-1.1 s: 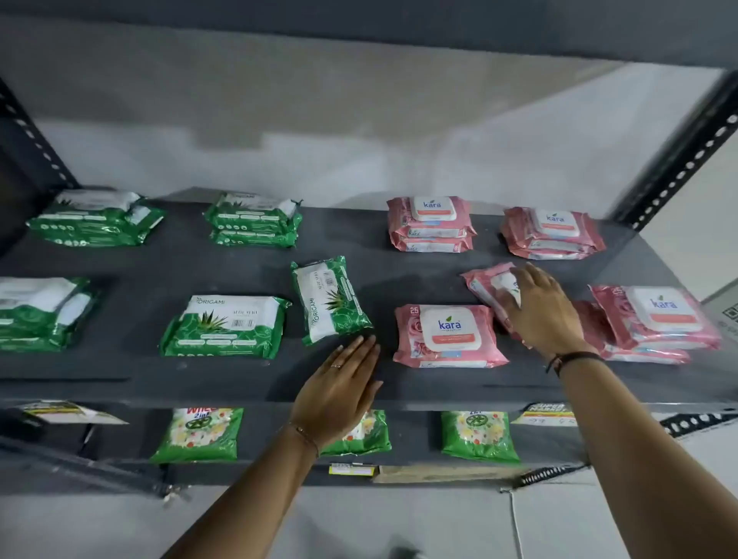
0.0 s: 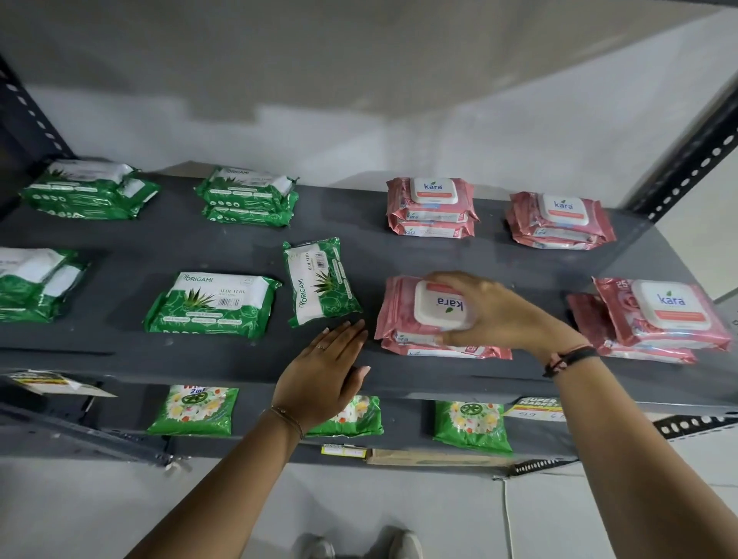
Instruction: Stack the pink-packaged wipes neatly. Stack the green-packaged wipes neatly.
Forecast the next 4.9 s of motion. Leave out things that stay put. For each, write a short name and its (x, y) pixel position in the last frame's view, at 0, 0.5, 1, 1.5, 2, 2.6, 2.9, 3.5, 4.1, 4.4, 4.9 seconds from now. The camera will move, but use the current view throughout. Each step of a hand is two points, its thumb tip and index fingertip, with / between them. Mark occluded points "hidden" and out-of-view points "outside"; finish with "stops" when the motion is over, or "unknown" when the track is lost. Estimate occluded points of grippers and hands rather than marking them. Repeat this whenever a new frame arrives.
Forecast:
pink Kara wipes pack: (432, 309) (449, 321) (437, 314) (441, 307) (441, 304) (435, 307) stops
green Origami wipes pack: (319, 281) (319, 281) (319, 281) (319, 281) (319, 281) (310, 280) (309, 278) (196, 289) (190, 298) (194, 299) (185, 302)
left hand: (364, 363)/(360, 337) (364, 364)/(360, 338) (365, 365)/(360, 338) (360, 368)/(360, 336) (365, 364)/(359, 337) (156, 314)/(147, 298) (144, 331)/(149, 298) (150, 328)/(150, 318) (157, 334)/(148, 317) (156, 337)/(149, 313) (155, 339)/(150, 320)
right hand: (436, 340)/(423, 275) (442, 303)/(444, 275) (462, 338)/(450, 274) (440, 339)/(436, 271) (431, 339)/(432, 257) (291, 280)/(328, 259) (292, 291)/(326, 269) (200, 317)/(191, 266) (187, 283)/(192, 267) (248, 287)/(174, 263) (223, 311)/(176, 252)

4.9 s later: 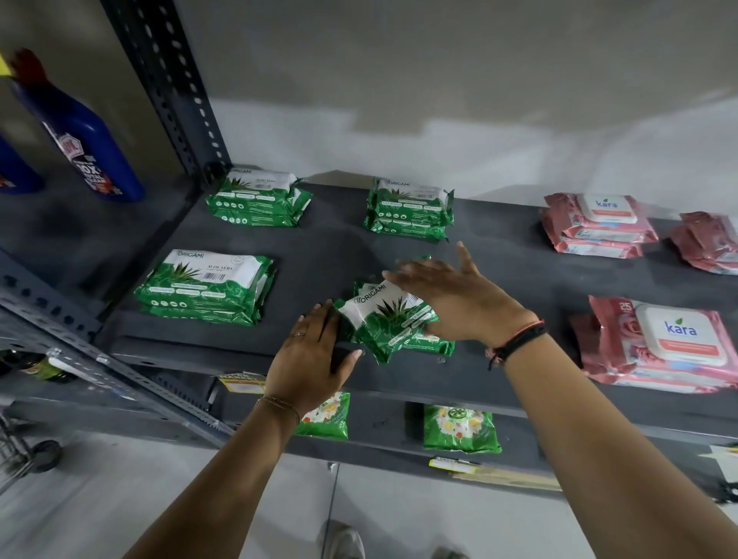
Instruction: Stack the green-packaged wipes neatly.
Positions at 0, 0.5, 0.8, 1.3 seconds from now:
green Origami wipes pack: (387, 316) (390, 302) (389, 302) (409, 308)
left hand: (357, 349)/(332, 328) (361, 348)/(332, 322) (364, 339)/(334, 323) (402, 285)/(378, 248)
right hand: (424, 327)/(383, 266) (405, 336)/(393, 261) (406, 338)/(392, 263) (578, 286)/(587, 244)

